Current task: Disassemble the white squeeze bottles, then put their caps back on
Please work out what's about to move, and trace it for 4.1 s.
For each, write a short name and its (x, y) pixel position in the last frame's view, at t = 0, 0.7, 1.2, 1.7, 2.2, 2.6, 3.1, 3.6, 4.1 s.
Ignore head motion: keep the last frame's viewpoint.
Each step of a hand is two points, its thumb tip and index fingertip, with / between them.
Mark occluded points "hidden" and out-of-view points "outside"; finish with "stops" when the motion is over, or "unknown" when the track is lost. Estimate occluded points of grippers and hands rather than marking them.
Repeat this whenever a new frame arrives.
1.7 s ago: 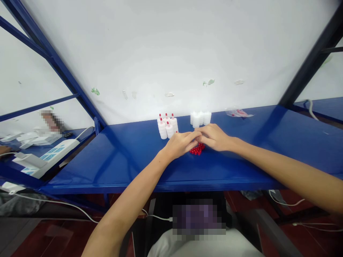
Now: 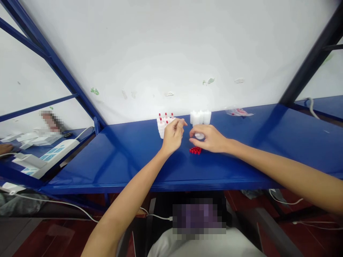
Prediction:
white nozzle cap: (199, 136) (198, 138) (203, 132) hidden hidden hidden (167, 126) (175, 129) (176, 130)
small red tip cap: hidden hidden (192, 129) (197, 130) (185, 127) (177, 125) (167, 122) (171, 124) (175, 126)
left hand: (184, 120)/(186, 127) (188, 121)/(194, 125) (191, 133)/(194, 130) (194, 134)/(196, 131) (195, 137)/(198, 135) (198, 139)/(200, 136) (172, 122)/(172, 121) (176, 125)/(177, 124) (193, 151)/(186, 151)
right hand: (191, 139)/(191, 139) (187, 142)/(186, 142) (193, 132)/(191, 136) (195, 133)/(200, 138) (195, 134)/(197, 139) (196, 135)/(200, 142) (198, 129)/(199, 132) (199, 128)/(199, 132) (203, 122)/(203, 132)

